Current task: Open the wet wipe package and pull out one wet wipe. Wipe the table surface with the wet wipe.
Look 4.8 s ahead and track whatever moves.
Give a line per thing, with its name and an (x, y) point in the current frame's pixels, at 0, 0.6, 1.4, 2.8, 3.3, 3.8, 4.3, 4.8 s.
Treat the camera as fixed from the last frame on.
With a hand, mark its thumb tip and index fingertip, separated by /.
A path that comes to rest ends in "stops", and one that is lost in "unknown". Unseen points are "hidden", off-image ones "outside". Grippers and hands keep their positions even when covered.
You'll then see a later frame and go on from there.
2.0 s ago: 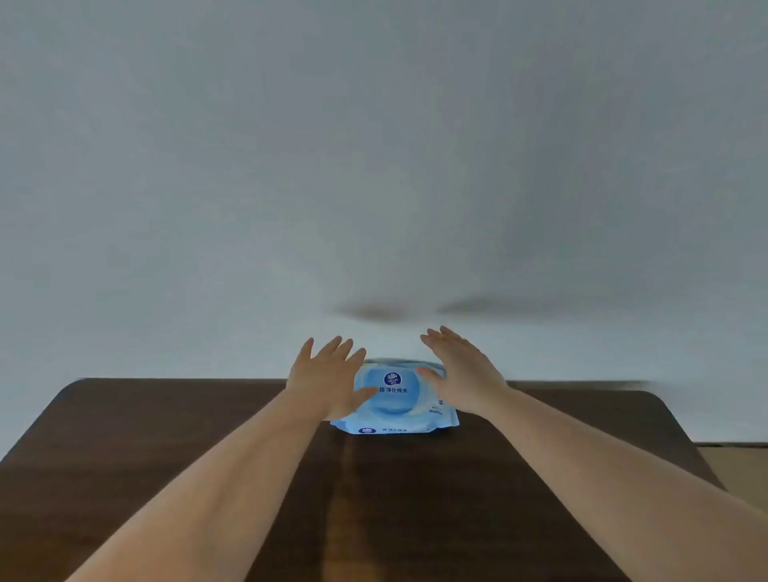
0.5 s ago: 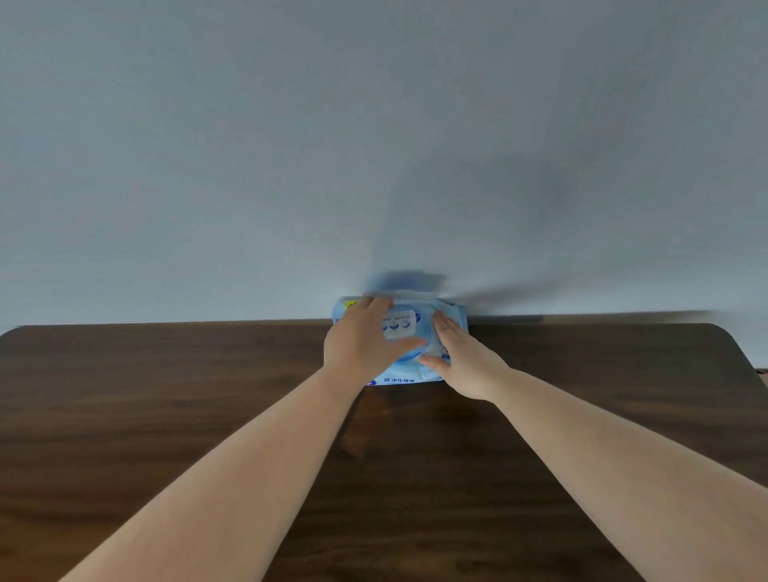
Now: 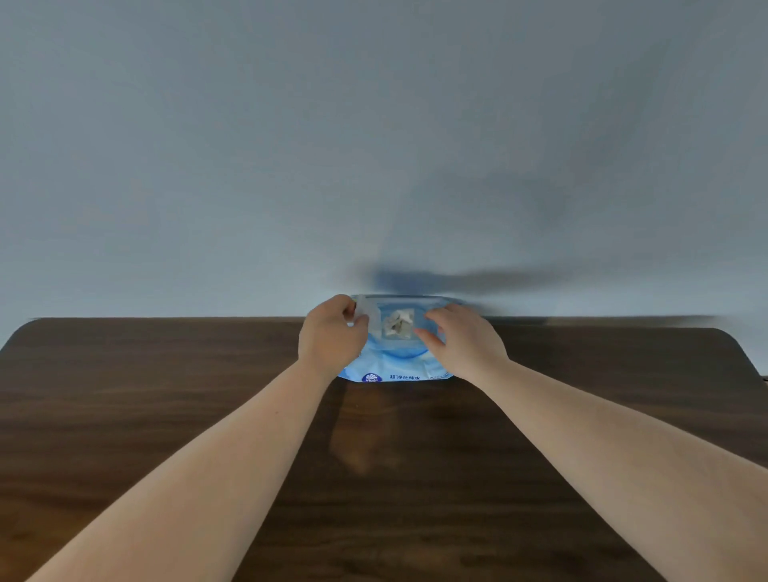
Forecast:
blue wet wipe package: (397, 338) (392, 338) (413, 344) (398, 333) stops
white wet wipe: (400, 323) (395, 327) (420, 329) (230, 439) (190, 436) (53, 457) (149, 441) (434, 432)
left hand: (358, 313)/(353, 323) (347, 318)/(337, 333) (405, 332)/(397, 334) (143, 498)/(115, 454) (102, 575)/(17, 533) (103, 571)/(23, 525) (100, 577)/(24, 531) (347, 508)/(307, 439)
right hand: (417, 325)/(424, 307) (410, 315)/(410, 315) (424, 286)/(445, 311) (203, 442)/(232, 445) (166, 463)/(187, 410) (11, 497)/(38, 436) (119, 476)/(141, 419) (405, 448)/(422, 397)

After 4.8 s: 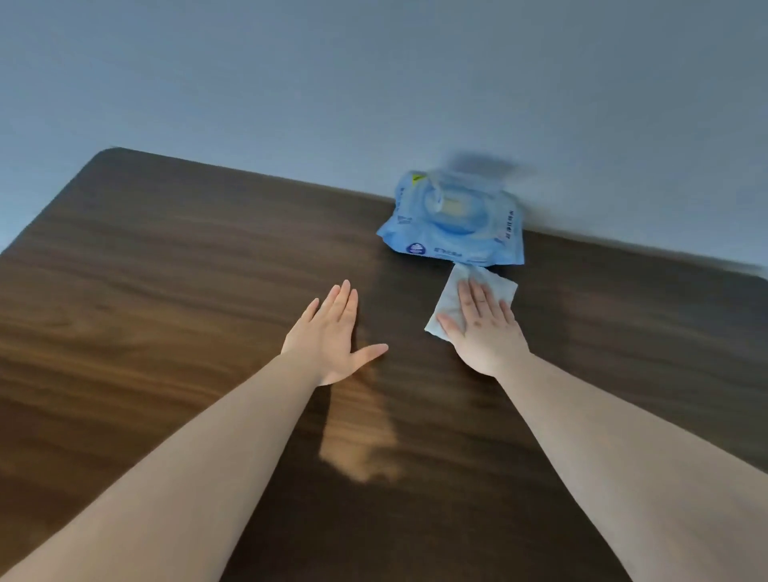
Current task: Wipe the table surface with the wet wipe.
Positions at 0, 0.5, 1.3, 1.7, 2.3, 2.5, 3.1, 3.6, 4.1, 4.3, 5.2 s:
white wet wipe: (472, 304) (726, 368) (533, 322) (330, 279) (137, 259) (136, 265) (390, 296) (670, 358) (711, 379) (638, 356) (199, 295)
left hand: (386, 340)/(355, 285) (575, 389)/(535, 311) (428, 359)/(382, 298) (206, 378)/(124, 335) (196, 370)/(126, 327) (199, 371)/(127, 329) (249, 378)/(200, 328) (488, 391)/(437, 316) (492, 395)/(439, 317) (473, 392)/(429, 321) (166, 426)/(91, 370)
right hand: (442, 312)/(464, 277) (692, 367)/(720, 348) (504, 334)/(521, 300) (304, 300)/(318, 262) (104, 281)/(117, 243) (103, 288)/(113, 248) (363, 315)/(381, 277) (636, 362)/(664, 337) (674, 376)/(706, 361) (604, 359)/(631, 336) (167, 320)/(185, 277)

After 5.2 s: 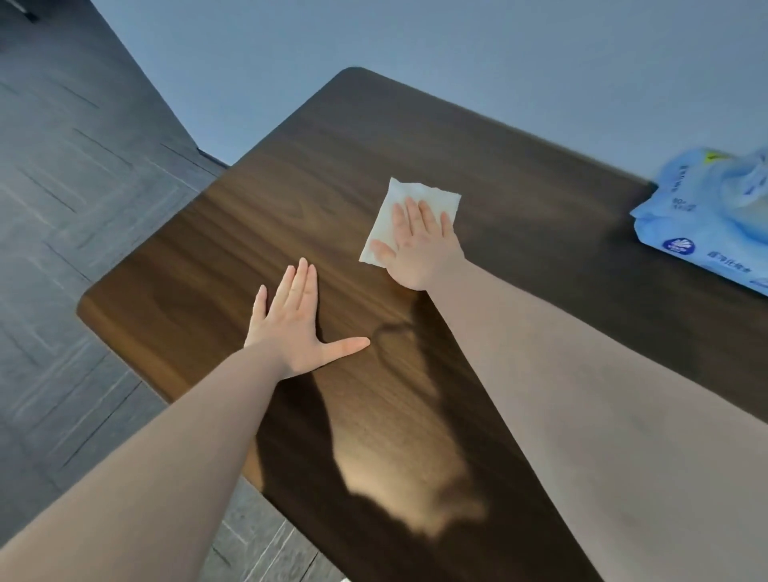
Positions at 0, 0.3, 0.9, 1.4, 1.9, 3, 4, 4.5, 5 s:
white wet wipe: (409, 224) (337, 220) (375, 251) (672, 396) outside (573, 323) (293, 239) (386, 309) outside
left hand: (368, 337)/(310, 262) (364, 332)/(314, 258) (364, 338)/(312, 269) (558, 461)/(517, 344) outside (379, 389)/(322, 300) (358, 378)/(314, 297) (371, 445)/(320, 345) outside/(599, 446)
right hand: (378, 239)/(399, 203) (306, 233)/(323, 197) (341, 268)/(364, 229) (622, 401)/(660, 360) outside (532, 334)/(561, 292) (261, 256)/(277, 214) (348, 330)/(375, 280) (729, 541)/outside

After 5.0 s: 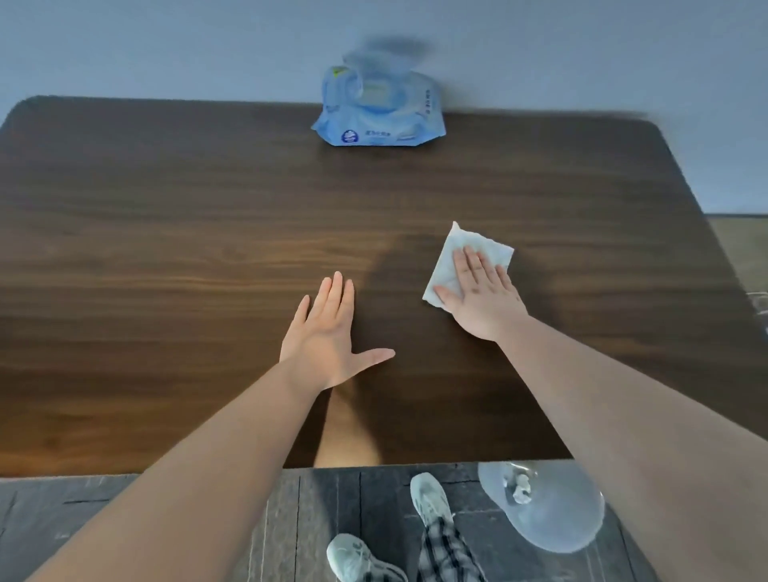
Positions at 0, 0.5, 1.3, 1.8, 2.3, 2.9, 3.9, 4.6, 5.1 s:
white wet wipe: (468, 268) (636, 293) (352, 266) (127, 273) outside (127, 295) (627, 305) (607, 344) (334, 327)
left hand: (395, 345)/(347, 275) (478, 348)/(437, 278) (258, 366)/(194, 313) (105, 395)/(14, 365) (96, 395)/(7, 363) (103, 398)/(14, 370) (467, 346)/(427, 273) (409, 360)/(361, 291) (79, 423)/(11, 363)
right hand: (440, 285)/(459, 249) (601, 298)/(633, 277) (325, 289)/(341, 248) (100, 305)/(109, 260) outside (97, 329)/(108, 281) (592, 312)/(626, 287) (568, 355)/(600, 325) (299, 350)/(327, 302)

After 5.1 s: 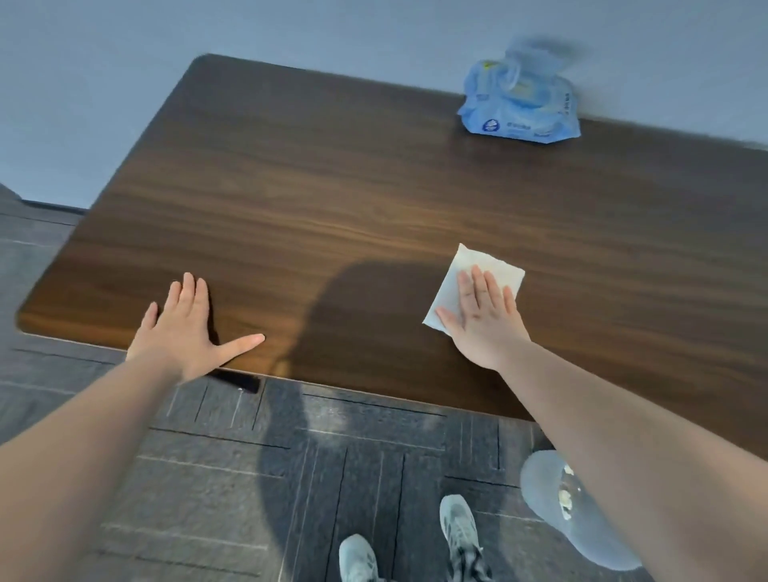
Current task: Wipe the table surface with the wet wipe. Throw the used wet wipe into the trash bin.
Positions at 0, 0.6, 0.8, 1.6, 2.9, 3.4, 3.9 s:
white wet wipe: (474, 292) (221, 272) (209, 271) (491, 335) outside (739, 532) (665, 501)
left hand: (262, 333)/(199, 275) (236, 343)/(169, 280) (238, 343)/(164, 278) (430, 369)/(396, 276) outside outside outside
right hand: (442, 306)/(465, 269) (182, 294)/(200, 253) (175, 293)/(183, 258) (457, 352)/(479, 306) outside (732, 531)/(714, 529) (658, 501)/(660, 502)

